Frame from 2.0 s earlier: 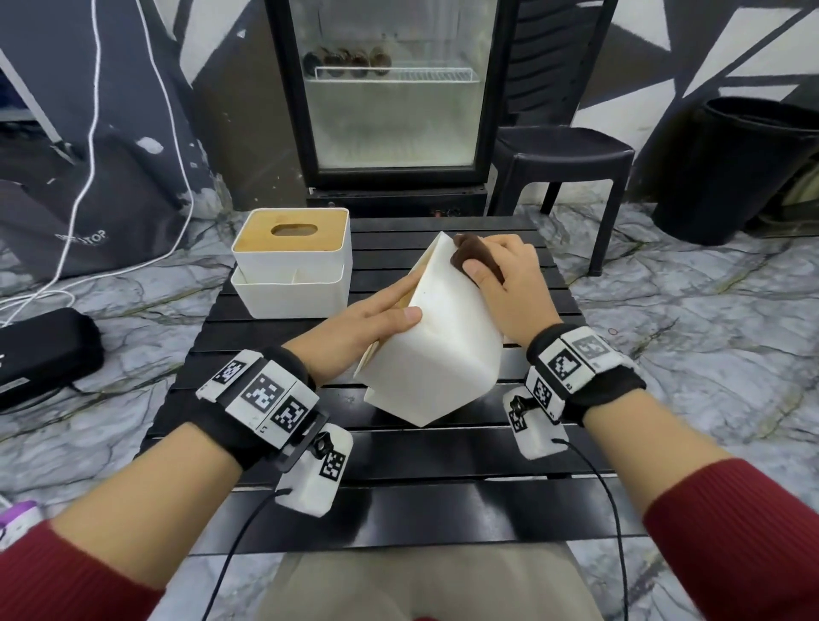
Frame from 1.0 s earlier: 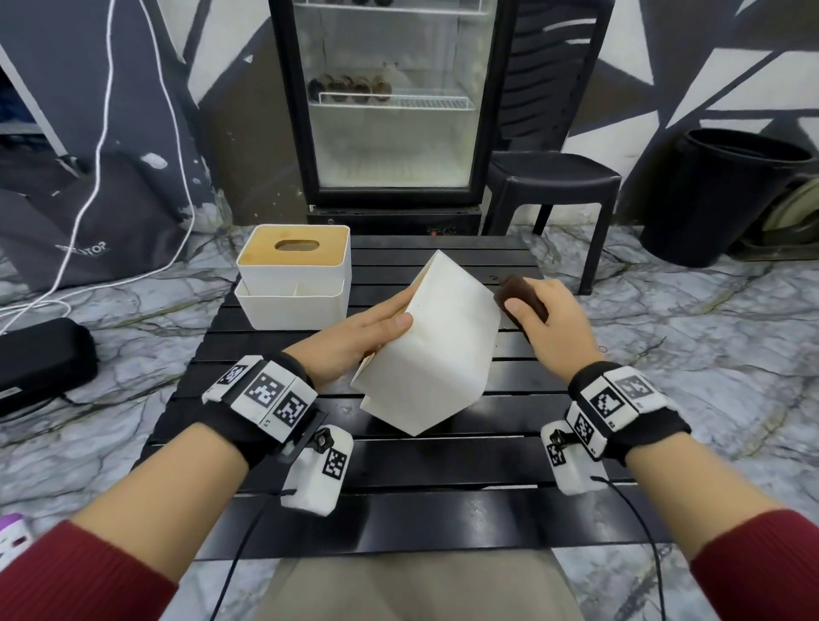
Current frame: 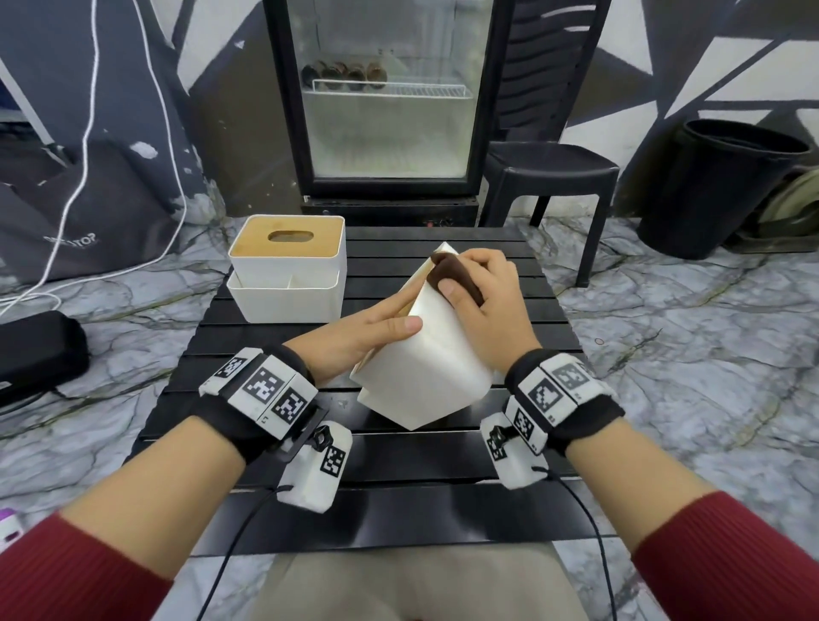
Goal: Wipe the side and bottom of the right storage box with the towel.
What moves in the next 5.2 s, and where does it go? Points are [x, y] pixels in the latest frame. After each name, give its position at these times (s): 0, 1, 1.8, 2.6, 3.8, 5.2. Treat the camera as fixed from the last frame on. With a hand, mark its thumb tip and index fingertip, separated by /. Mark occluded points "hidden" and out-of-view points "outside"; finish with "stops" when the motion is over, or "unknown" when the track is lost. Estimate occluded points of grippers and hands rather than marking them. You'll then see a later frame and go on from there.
white storage box with wooden lid: [426, 348] [426, 338] [439, 313] [416, 358] [431, 359] [424, 360]
dark brown folded towel: [452, 275] [483, 264] [517, 272] [479, 370] [504, 293] [463, 291]
left hand: [424, 322]/[440, 276] [407, 316]/[426, 274] [400, 365]/[421, 283] [411, 324]/[411, 278] [417, 329]/[430, 284] [414, 330]/[426, 283]
right hand: [445, 283]/[443, 268] [476, 267]/[467, 270] [501, 267]/[505, 243] [464, 380]/[460, 340] [495, 290]/[489, 283] [455, 299]/[455, 284]

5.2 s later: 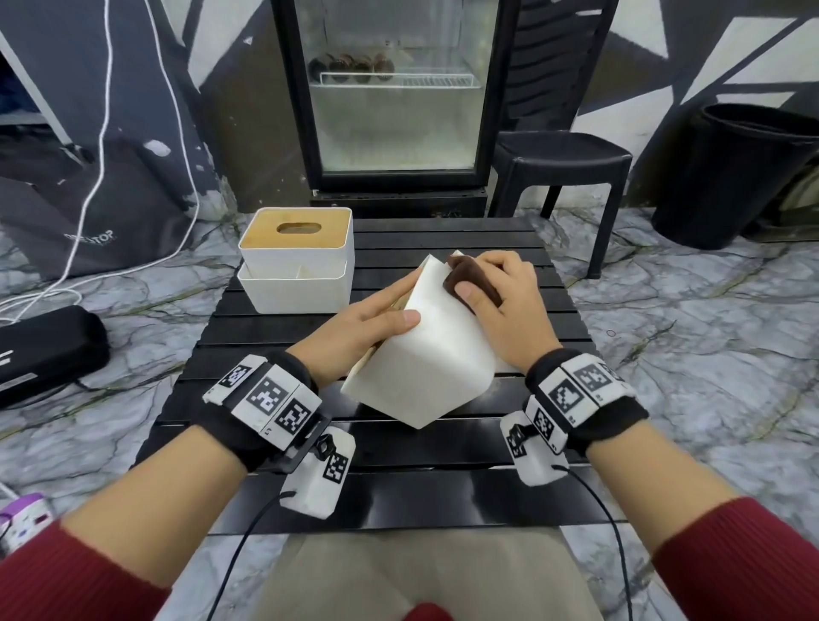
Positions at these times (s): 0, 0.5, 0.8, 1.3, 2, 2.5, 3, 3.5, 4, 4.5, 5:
white storage box with wooden lid: [429, 346] [428, 343] [428, 341] [428, 350] [426, 355] [428, 347] [429, 343] [431, 341] [410, 354] [426, 346] [431, 340]
dark brown folded towel: [468, 278] [482, 260] [497, 269] [469, 300] [454, 288] [472, 259] [495, 265] [530, 289] [438, 340] [470, 277] [493, 267]
left hand: [418, 316]/[430, 270] [414, 315]/[426, 270] [411, 312]/[425, 270] [424, 306]/[441, 269] [426, 306]/[442, 268] [420, 310]/[440, 266] [413, 309]/[437, 270] [409, 305]/[431, 266] [417, 300]/[440, 265] [415, 308]/[437, 266] [417, 310]/[430, 269]
right hand: [460, 286]/[461, 272] [475, 263]/[467, 257] [488, 268]/[479, 265] [465, 306]/[454, 278] [448, 294]/[440, 275] [467, 261]/[465, 248] [491, 266]/[481, 265] [525, 287]/[515, 275] [429, 350]/[418, 310] [464, 279]/[461, 264] [489, 267]/[478, 260]

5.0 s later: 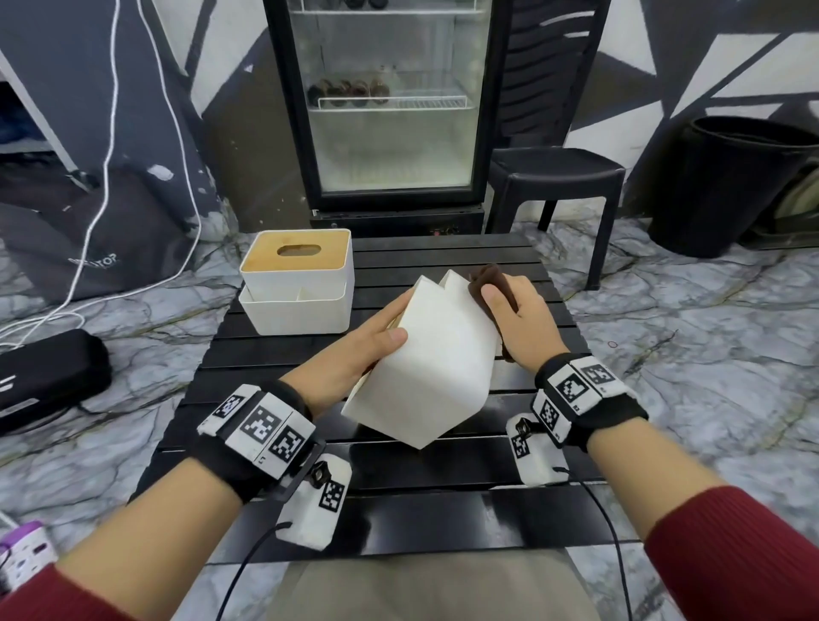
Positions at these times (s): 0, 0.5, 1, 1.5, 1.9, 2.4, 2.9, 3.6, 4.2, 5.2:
white storage box with wooden lid: [430, 361] [433, 342] [408, 354] [410, 361] [421, 361] [424, 360] [425, 362] [412, 368] [420, 361] [414, 368]
dark brown folded towel: [490, 286] [509, 291] [467, 364] [466, 371] [485, 329] [501, 304] [520, 298] [449, 353] [476, 292] [440, 339]
left hand: [416, 333]/[427, 291] [393, 382]/[410, 285] [389, 338]/[389, 298] [384, 358]/[394, 307] [389, 363]/[404, 313] [394, 366]/[410, 310] [394, 363]/[408, 311] [397, 365]/[406, 312] [389, 364]/[408, 311] [389, 356]/[422, 313]
right hand: [486, 286]/[476, 280] [493, 294]/[489, 276] [453, 375]/[441, 337] [455, 377]/[442, 345] [476, 333]/[468, 311] [491, 301]/[479, 288] [511, 295]/[517, 272] [439, 359]/[435, 327] [471, 295]/[466, 280] [435, 346]/[432, 312]

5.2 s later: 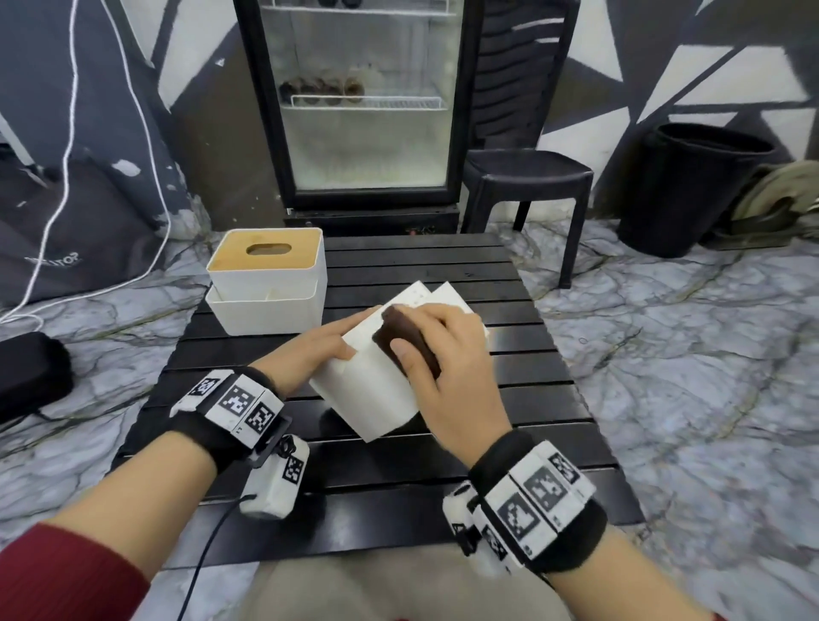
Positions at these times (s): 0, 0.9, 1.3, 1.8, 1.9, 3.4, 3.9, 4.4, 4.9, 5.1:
white storage box with wooden lid: [381, 365] [387, 370] [396, 364] [388, 359] [390, 362] [373, 362] [363, 367] [374, 367] stops
dark brown folded towel: [403, 335] [425, 324] [450, 307] [448, 296] [442, 295] [438, 338] [433, 338] [411, 312] [413, 327] [408, 330]
left hand: [356, 354]/[389, 311] [363, 359]/[407, 313] [360, 361]/[407, 316] [357, 304]/[357, 268] [383, 316]/[374, 269] [339, 347]/[353, 296] [347, 309]/[355, 291] [378, 306]/[355, 275] stops
right hand: [397, 343]/[396, 309] [420, 334]/[418, 299] [445, 314]/[444, 281] [440, 301]/[441, 273] [435, 299]/[438, 270] [430, 342]/[415, 319] [424, 335]/[415, 312] [407, 310]/[405, 300] [398, 332]/[396, 309] [395, 335]/[389, 308]

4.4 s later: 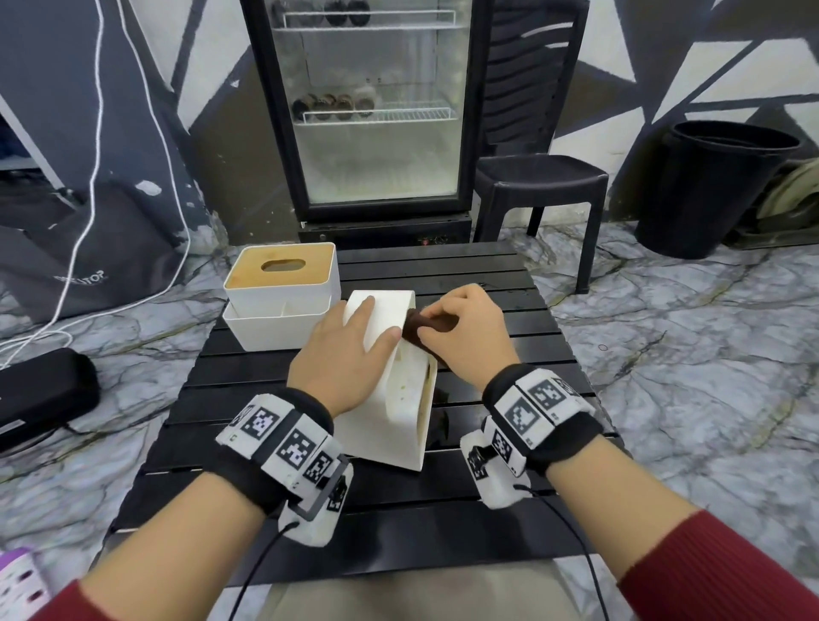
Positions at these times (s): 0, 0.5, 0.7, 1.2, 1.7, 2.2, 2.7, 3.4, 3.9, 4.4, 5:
white storage box with wooden lid: [389, 384] [389, 383] [387, 385] [388, 384] [388, 383] [389, 384] [389, 383] [395, 373] [390, 368] stops
dark brown folded towel: [425, 328] [428, 343] [422, 346] [421, 326] [420, 348] [422, 328] [423, 334] [436, 351] [418, 372] stops
left hand: [392, 323]/[368, 291] [391, 321]/[367, 290] [391, 322]/[366, 291] [392, 322]/[366, 290] [391, 322]/[364, 291] [393, 323]/[364, 290] [394, 323]/[363, 290] [395, 311]/[370, 284] [395, 304]/[375, 276] stops
right hand: [421, 325]/[418, 315] [412, 348]/[410, 325] [409, 352]/[402, 324] [413, 327]/[404, 308] [412, 350]/[401, 326] [414, 329]/[402, 311] [416, 334]/[401, 315] [449, 354]/[439, 334] [405, 372]/[398, 347] stops

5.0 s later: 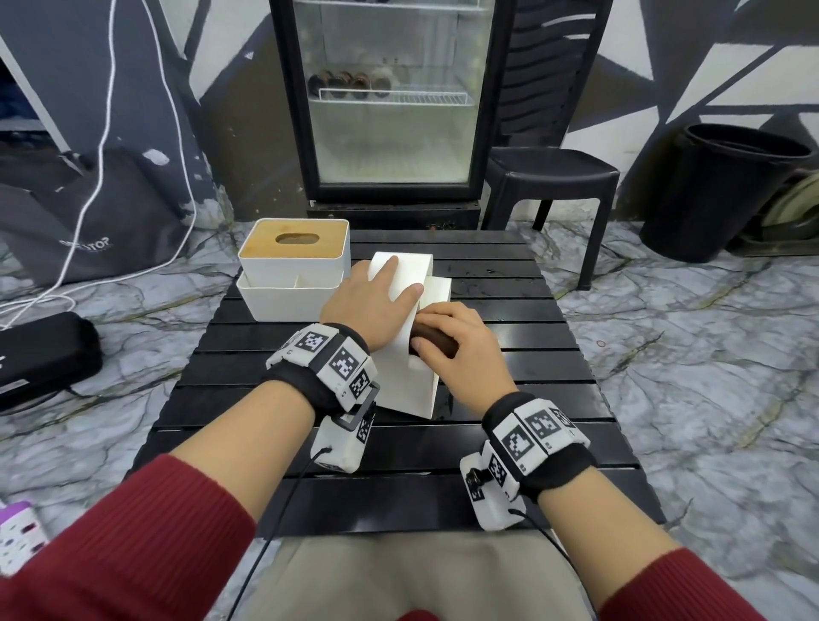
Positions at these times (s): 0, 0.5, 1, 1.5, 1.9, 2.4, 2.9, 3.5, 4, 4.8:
white storage box with wooden lid: [402, 341] [401, 340] [402, 340] [403, 341] [408, 351] [393, 353] [392, 352] [408, 336] [428, 365] [432, 370]
dark brown folded towel: [433, 338] [432, 345] [435, 353] [443, 354] [531, 386] [547, 415] [541, 414] [531, 413] [536, 413] [541, 412]
left hand: [412, 281]/[391, 253] [413, 280]/[391, 253] [413, 280]/[386, 255] [424, 287]/[380, 255] [421, 313]/[411, 265] [382, 314]/[356, 274] [361, 304]/[350, 290] [370, 355]/[352, 304] [391, 410]/[372, 362] [422, 380]/[382, 315]
right hand: [416, 339]/[408, 319] [414, 346]/[407, 324] [416, 363]/[412, 334] [426, 364]/[423, 337] [535, 394]/[524, 371] [554, 441]/[548, 416] [426, 291]/[442, 284] [443, 346]/[456, 300] [469, 403]/[477, 368] [526, 426]/[522, 392]

